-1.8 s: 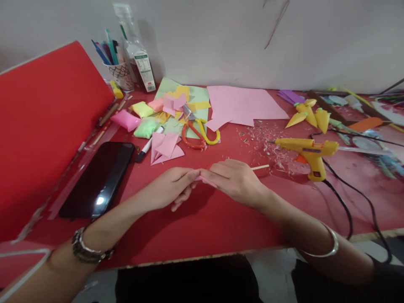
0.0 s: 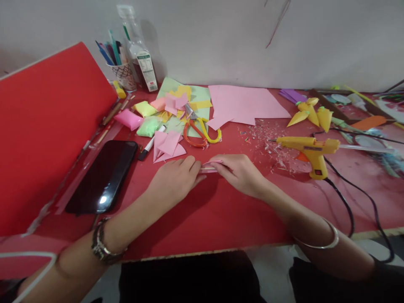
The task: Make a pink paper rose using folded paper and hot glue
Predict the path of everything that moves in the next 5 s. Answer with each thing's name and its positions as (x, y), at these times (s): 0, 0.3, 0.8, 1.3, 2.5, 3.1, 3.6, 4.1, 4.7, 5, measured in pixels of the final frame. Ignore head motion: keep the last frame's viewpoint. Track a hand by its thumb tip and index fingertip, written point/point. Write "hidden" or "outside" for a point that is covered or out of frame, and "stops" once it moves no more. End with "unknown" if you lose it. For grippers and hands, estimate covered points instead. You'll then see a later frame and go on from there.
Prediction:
thin wooden stick: (208, 169) (209, 170) (207, 169) (209, 170) (253, 168) (256, 169) stops
folded pink paper petal: (209, 167) (209, 167) (209, 168) (210, 172) (207, 179) (216, 170) (210, 175) (217, 172) (211, 175) (205, 177)
left hand: (202, 175)/(191, 174) (198, 173)/(191, 174) (199, 171)/(188, 177) (195, 171)/(197, 177) (200, 170)/(191, 184) (203, 170)/(192, 174) (206, 171)/(187, 185) (200, 171)/(195, 178) (203, 175)/(189, 181) (204, 175)/(191, 191)
right hand: (213, 164)/(208, 169) (214, 163)/(209, 169) (207, 172)/(206, 172) (208, 171)/(209, 177) (209, 172)/(207, 174) (209, 174)/(211, 186) (211, 175)/(210, 178) (215, 176)/(218, 189) (206, 176)/(212, 180) (209, 175)/(213, 180)

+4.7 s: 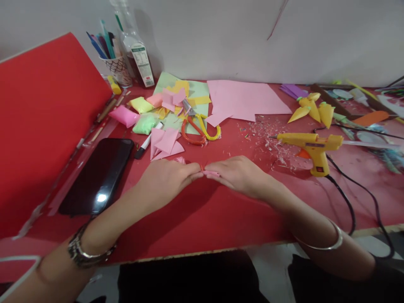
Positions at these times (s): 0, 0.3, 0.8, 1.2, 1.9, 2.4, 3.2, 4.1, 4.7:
thin wooden stick: (258, 167) (258, 167) (258, 168) (258, 169) (257, 162) (256, 160) (257, 159) (229, 156) (215, 154)
folded pink paper petal: (210, 173) (204, 176) (207, 176) (205, 174) (204, 174) (204, 175) (204, 175) (203, 175) (189, 153)
left hand: (202, 174)/(187, 180) (203, 174)/(189, 190) (187, 171)/(187, 178) (201, 174)/(189, 181) (202, 174)/(189, 190) (202, 176)/(190, 191) (203, 175)/(191, 192) (201, 176)/(186, 191) (185, 154)/(185, 160)
right hand: (205, 175)/(211, 179) (208, 173)/(212, 178) (204, 179)/(210, 191) (204, 174)/(212, 176) (207, 169)/(216, 175) (206, 171)/(216, 176) (209, 169)/(212, 172) (213, 168)/(203, 164) (222, 155)/(216, 156)

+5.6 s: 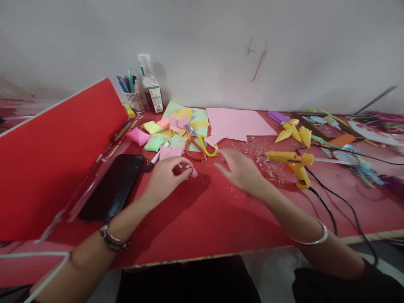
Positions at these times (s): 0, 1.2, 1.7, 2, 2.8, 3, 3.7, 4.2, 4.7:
folded pink paper petal: (191, 171) (205, 180) (202, 175) (201, 178) (201, 178) (201, 179) (204, 180) (203, 183) (204, 179)
left hand: (190, 169)/(192, 171) (201, 186)/(203, 189) (202, 179)/(199, 184) (202, 178)/(197, 184) (203, 180)/(198, 186) (204, 182)/(196, 187) (204, 185)/(200, 189) (204, 187)/(201, 193) (199, 184)/(198, 188)
right hand: (216, 166)/(216, 160) (207, 175)/(207, 176) (202, 179)/(204, 176) (202, 178)/(204, 177) (202, 179)/(203, 178) (203, 179)/(203, 179) (206, 179)/(204, 179) (206, 182)/(203, 180) (207, 176)/(205, 175)

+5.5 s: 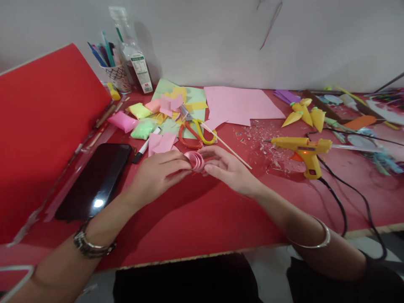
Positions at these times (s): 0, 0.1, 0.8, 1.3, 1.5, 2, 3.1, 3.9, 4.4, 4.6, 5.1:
folded pink paper petal: (196, 161) (197, 162) (197, 164) (200, 166) (199, 167) (198, 166) (197, 165) (199, 165) (199, 157) (197, 156) (190, 150)
left hand: (191, 169)/(192, 172) (192, 170)/(192, 173) (193, 172)/(192, 175) (192, 171)/(190, 175) (193, 172)/(191, 178) (191, 172)/(189, 176) (194, 170)/(194, 174) (194, 171)/(192, 174) (184, 161)/(182, 165) (183, 159)/(181, 164) (180, 156)/(179, 161)
right hand: (204, 167)/(199, 155) (204, 167)/(200, 157) (203, 164)/(201, 162) (206, 161)/(204, 160) (205, 162)/(200, 160) (204, 165)/(200, 162) (202, 171)/(197, 160) (208, 163)/(200, 162) (214, 156)/(213, 158) (215, 155)/(213, 158) (216, 162)/(221, 165)

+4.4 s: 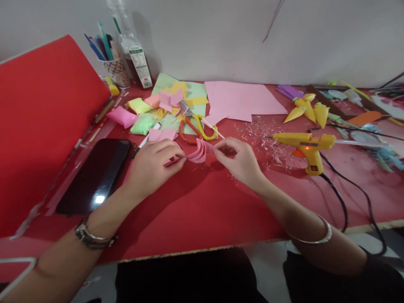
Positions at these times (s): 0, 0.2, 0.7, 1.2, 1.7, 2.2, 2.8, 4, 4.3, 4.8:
folded pink paper petal: (199, 152) (197, 151) (190, 145) (200, 157) (199, 158) (206, 161) (210, 151) (206, 149) stops
curled pink paper petal: hidden hidden hidden hidden hidden hidden (169, 156) (185, 161) (194, 168) (195, 173)
left hand: (185, 156)/(183, 160) (183, 154)/(181, 159) (180, 151)/(180, 157) (190, 162)/(188, 165) (192, 165)/(190, 169) (191, 165)/(188, 169) (177, 156)/(173, 144) (183, 162)/(188, 151) (190, 167)/(194, 162) (195, 174)/(194, 172)
right hand: (215, 151)/(213, 153) (216, 150)/(213, 154) (217, 158)/(221, 161) (207, 160)/(206, 154) (211, 159)/(209, 159) (215, 157)/(216, 160) (220, 152)/(223, 156) (217, 151)/(215, 150) (200, 175)/(201, 169) (202, 171)/(202, 175)

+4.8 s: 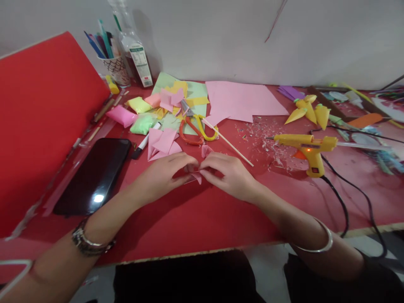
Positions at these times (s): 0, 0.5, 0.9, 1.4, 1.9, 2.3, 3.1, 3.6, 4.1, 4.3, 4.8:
curled pink paper petal: (195, 174) (200, 169) (194, 166) (195, 164) (201, 159) (201, 159) (196, 151) (206, 159) (203, 159) (202, 161) (199, 157)
left hand: (195, 175)/(194, 173) (194, 166)/(193, 157) (190, 164)/(194, 161) (193, 163)/(187, 166) (195, 167)/(196, 165) (195, 167)/(195, 166) (175, 143)/(171, 153) (171, 142)/(170, 147) (198, 172)/(199, 173) (197, 168)/(197, 167) (196, 165)/(194, 166)
right hand: (203, 172)/(202, 176) (210, 165)/(213, 170) (209, 167)/(209, 170) (207, 173)/(211, 177) (211, 167)/(215, 172) (211, 167)/(216, 172) (217, 160)/(223, 165) (218, 161)/(224, 165) (213, 166)/(218, 169) (211, 167)/(217, 171) (209, 173)/(216, 177)

